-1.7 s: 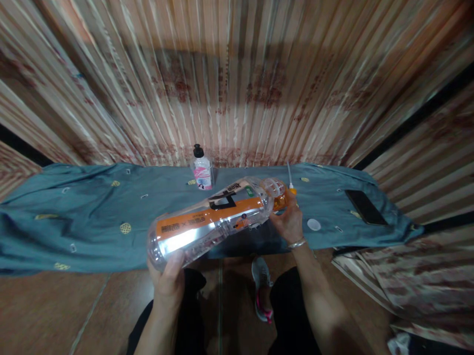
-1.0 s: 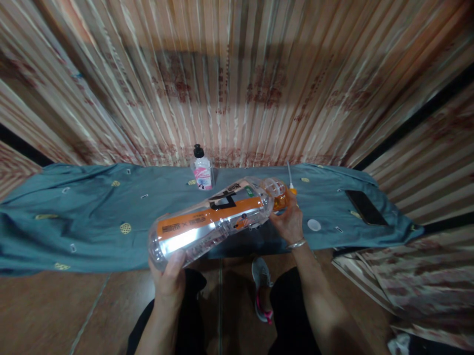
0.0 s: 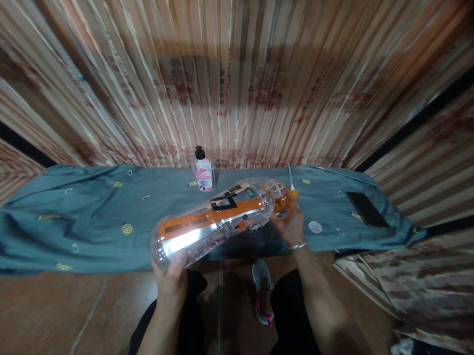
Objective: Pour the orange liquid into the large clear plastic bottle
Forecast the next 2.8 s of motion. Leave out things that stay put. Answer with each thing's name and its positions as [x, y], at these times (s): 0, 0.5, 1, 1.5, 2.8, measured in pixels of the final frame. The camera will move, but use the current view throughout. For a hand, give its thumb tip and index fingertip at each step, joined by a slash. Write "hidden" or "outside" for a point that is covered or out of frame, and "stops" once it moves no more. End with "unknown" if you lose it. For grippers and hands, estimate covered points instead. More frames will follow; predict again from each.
left hand: [182, 242]/[173, 222] [180, 245]/[173, 226] [177, 252]/[175, 235] [180, 250]/[170, 223] [185, 249]/[174, 222]

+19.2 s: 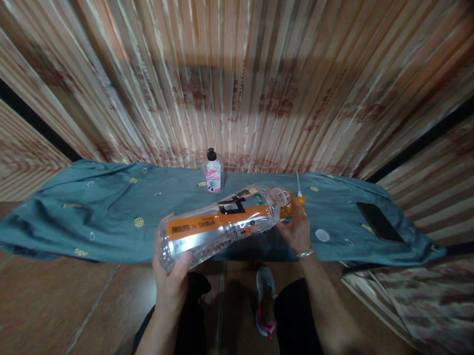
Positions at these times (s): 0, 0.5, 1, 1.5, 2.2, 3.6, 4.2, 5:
large clear plastic bottle with orange label: [221, 223] [221, 222] [220, 221] [220, 220] [219, 220] [212, 215] [209, 215] [206, 213]
small bottle of orange liquid: [287, 207] [287, 207] [285, 206] [284, 205] [284, 204] [276, 200] [276, 200] [270, 195]
left hand: [186, 247]/[171, 217] [187, 246]/[173, 217] [183, 242]/[175, 220] [186, 238]/[185, 219] [183, 239]/[180, 216] [180, 232]/[185, 212] [180, 231]/[183, 215] [177, 228]/[181, 227]
right hand: [268, 212]/[285, 196] [269, 212]/[285, 195] [267, 211]/[284, 195] [267, 209]/[284, 194] [267, 208]/[284, 194] [263, 206]/[280, 193] [263, 205]/[280, 192] [259, 202]/[274, 188]

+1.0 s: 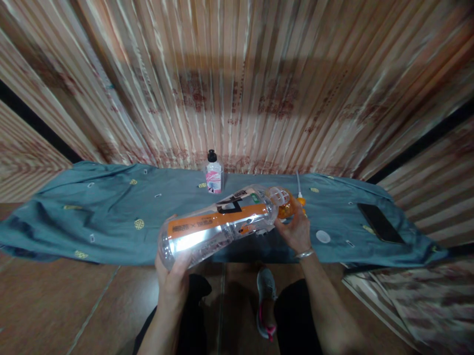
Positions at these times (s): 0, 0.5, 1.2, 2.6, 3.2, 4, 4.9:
large clear plastic bottle with orange label: [221, 223] [220, 222] [220, 222] [213, 217] [210, 217] [207, 215] [211, 215]
small bottle of orange liquid: [286, 207] [285, 206] [285, 206] [277, 201] [276, 201] [271, 197] [271, 198]
left hand: [183, 244]/[176, 222] [186, 241]/[185, 221] [183, 242]/[180, 219] [180, 235]/[186, 214] [180, 234]/[184, 217] [178, 230]/[182, 230] [181, 229]/[188, 225]
right hand: [267, 212]/[284, 196] [268, 210]/[284, 195] [268, 210]/[284, 196] [263, 208]/[281, 194] [263, 207]/[281, 193] [259, 204]/[275, 190] [260, 205]/[277, 191]

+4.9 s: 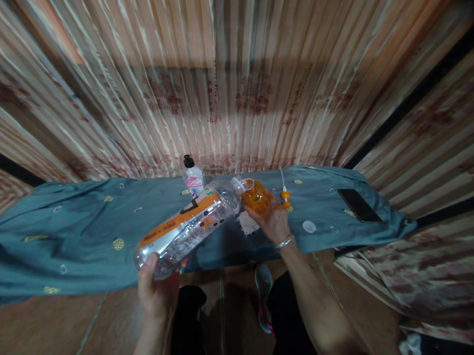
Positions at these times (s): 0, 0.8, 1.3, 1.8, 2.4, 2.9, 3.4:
left hand: [155, 249]/[167, 240] [166, 248]/[170, 244] [168, 247]/[164, 245] [167, 247]/[170, 232] [182, 254]/[166, 233] [176, 256]/[163, 235] [170, 260]/[153, 232]

